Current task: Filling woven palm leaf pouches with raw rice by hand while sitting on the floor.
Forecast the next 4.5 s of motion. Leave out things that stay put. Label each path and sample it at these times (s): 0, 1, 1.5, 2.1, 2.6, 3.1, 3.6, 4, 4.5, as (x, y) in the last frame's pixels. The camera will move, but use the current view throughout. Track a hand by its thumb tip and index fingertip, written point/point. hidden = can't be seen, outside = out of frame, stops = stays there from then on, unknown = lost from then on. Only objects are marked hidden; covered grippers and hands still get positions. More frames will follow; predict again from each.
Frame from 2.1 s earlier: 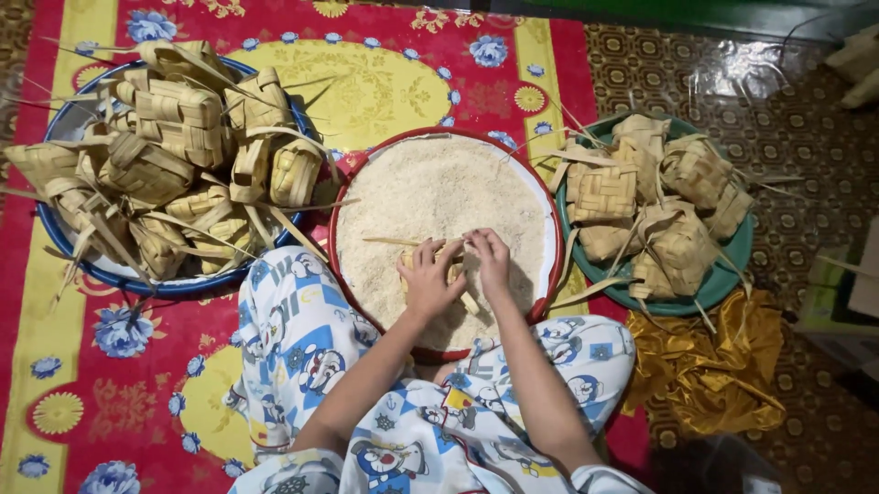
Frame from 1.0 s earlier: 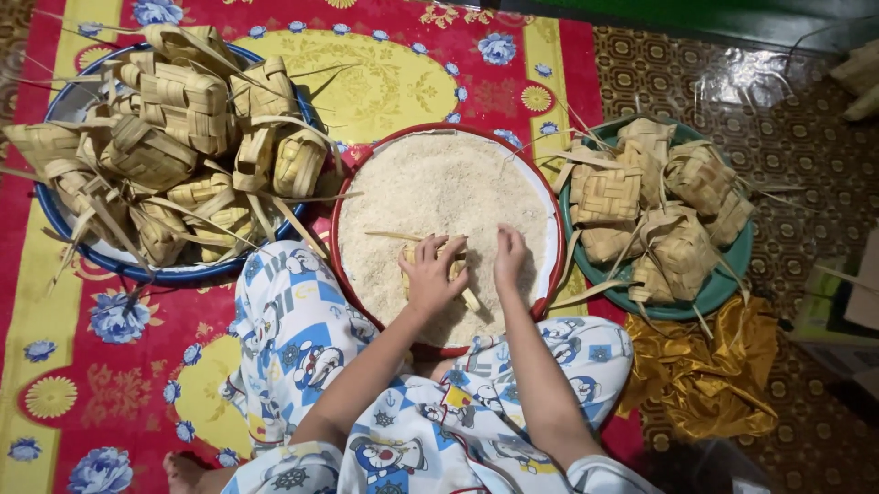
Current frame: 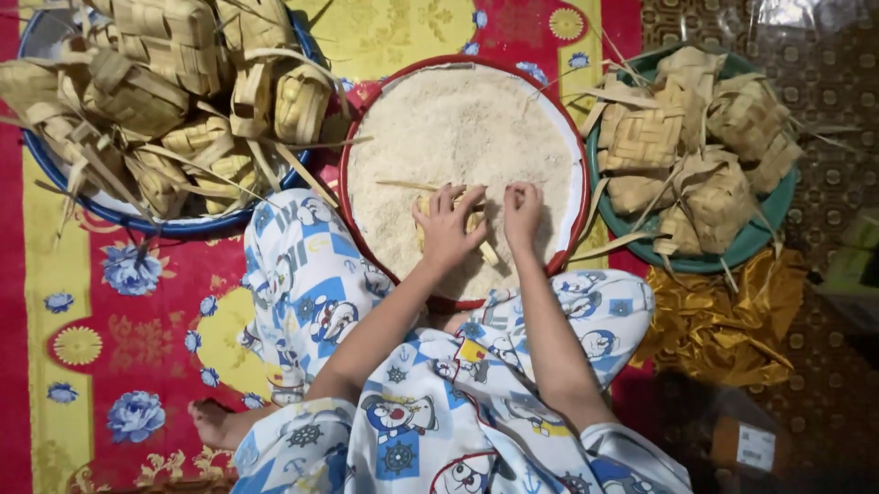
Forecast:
right hand: (509, 189)/(509, 188) (504, 192)/(503, 195) (505, 165)/(488, 180) (535, 179)/(521, 182) (512, 189)/(510, 189) (525, 172)/(512, 179) (496, 183)/(497, 185) (530, 160)/(515, 170) (513, 188)/(502, 187)

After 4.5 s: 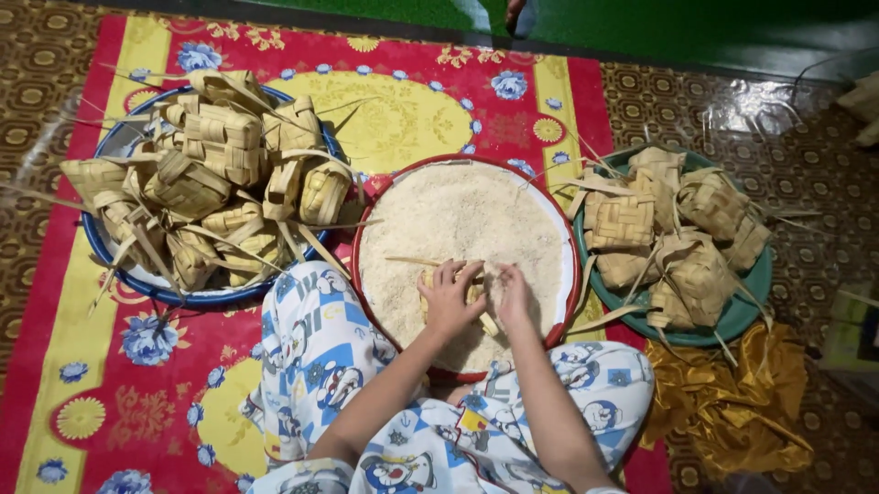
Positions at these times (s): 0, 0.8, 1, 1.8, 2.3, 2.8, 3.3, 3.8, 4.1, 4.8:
right hand: (509, 267)/(499, 266) (505, 271)/(502, 272) (524, 258)/(514, 261) (525, 268)/(511, 274) (502, 250)/(494, 249) (530, 251)/(517, 262) (495, 278)/(496, 275) (509, 256)/(492, 272) (505, 273)/(498, 275) (499, 250)/(485, 252)

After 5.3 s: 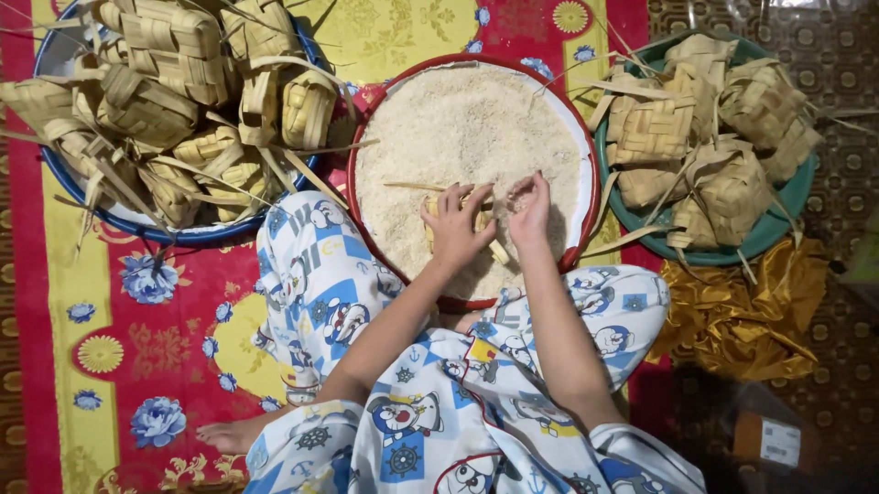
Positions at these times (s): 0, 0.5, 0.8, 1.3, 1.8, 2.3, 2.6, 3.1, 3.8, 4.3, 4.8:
right hand: (540, 172)/(523, 187) (526, 184)/(519, 188) (532, 200)/(521, 204) (525, 174)/(512, 177) (533, 181)/(520, 187) (525, 173)/(515, 177) (532, 199)/(516, 207) (493, 177)/(485, 191) (519, 175)/(504, 180) (505, 200)/(508, 197) (505, 177)/(493, 184)

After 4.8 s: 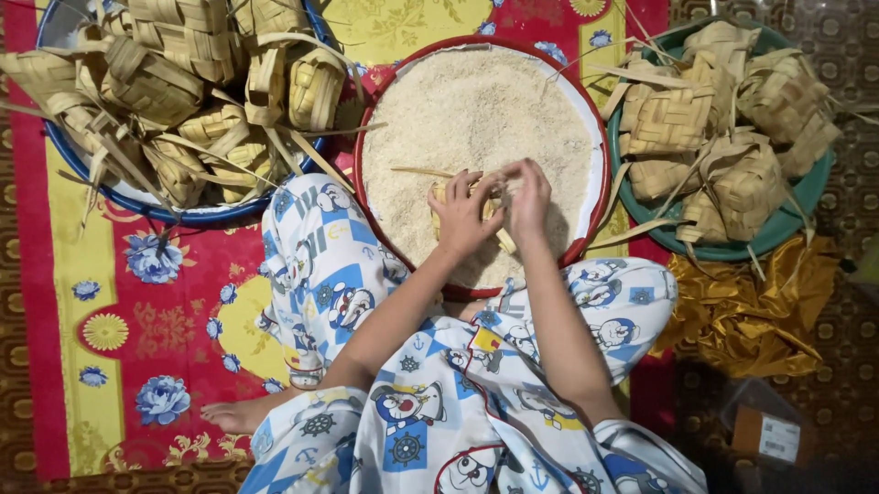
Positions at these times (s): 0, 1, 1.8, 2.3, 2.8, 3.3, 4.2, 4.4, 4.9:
left hand: (502, 210)/(496, 178) (502, 209)/(496, 179) (497, 207)/(500, 181) (497, 206)/(492, 178) (500, 203)/(489, 175) (505, 205)/(485, 169) (488, 188)/(484, 183) (485, 196)/(484, 190) (494, 218)/(490, 205)
right hand: (516, 164)/(504, 171) (511, 168)/(504, 175) (533, 176)/(524, 176) (497, 213)/(509, 194) (483, 230)/(502, 202) (482, 228)/(497, 198) (487, 233)/(498, 212) (495, 233)/(498, 223) (496, 233)/(497, 233)

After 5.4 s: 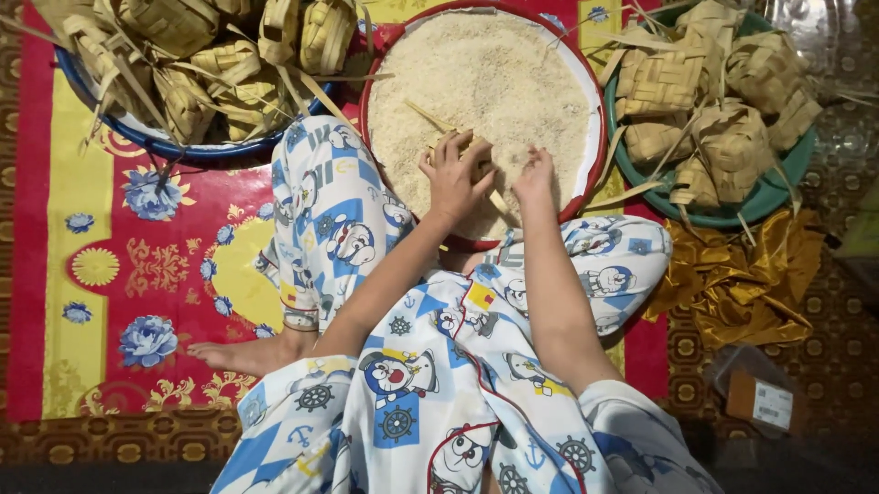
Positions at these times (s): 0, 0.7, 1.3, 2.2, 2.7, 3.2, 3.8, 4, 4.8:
right hand: (539, 148)/(528, 145) (510, 131)/(505, 133) (536, 115)/(526, 124) (543, 115)/(530, 118) (502, 153)/(504, 159) (515, 115)/(502, 130) (517, 157)/(513, 160) (535, 138)/(530, 140) (517, 161)/(515, 161)

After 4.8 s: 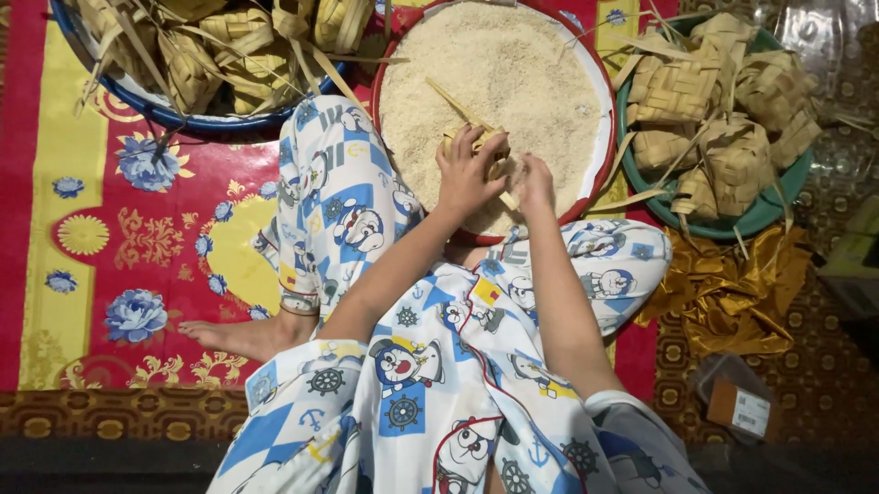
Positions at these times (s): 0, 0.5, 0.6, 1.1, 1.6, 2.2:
right hand: (525, 157)/(523, 157) (524, 116)/(514, 118) (525, 121)/(517, 118) (540, 149)/(537, 147) (534, 115)/(524, 119) (546, 126)/(535, 126)

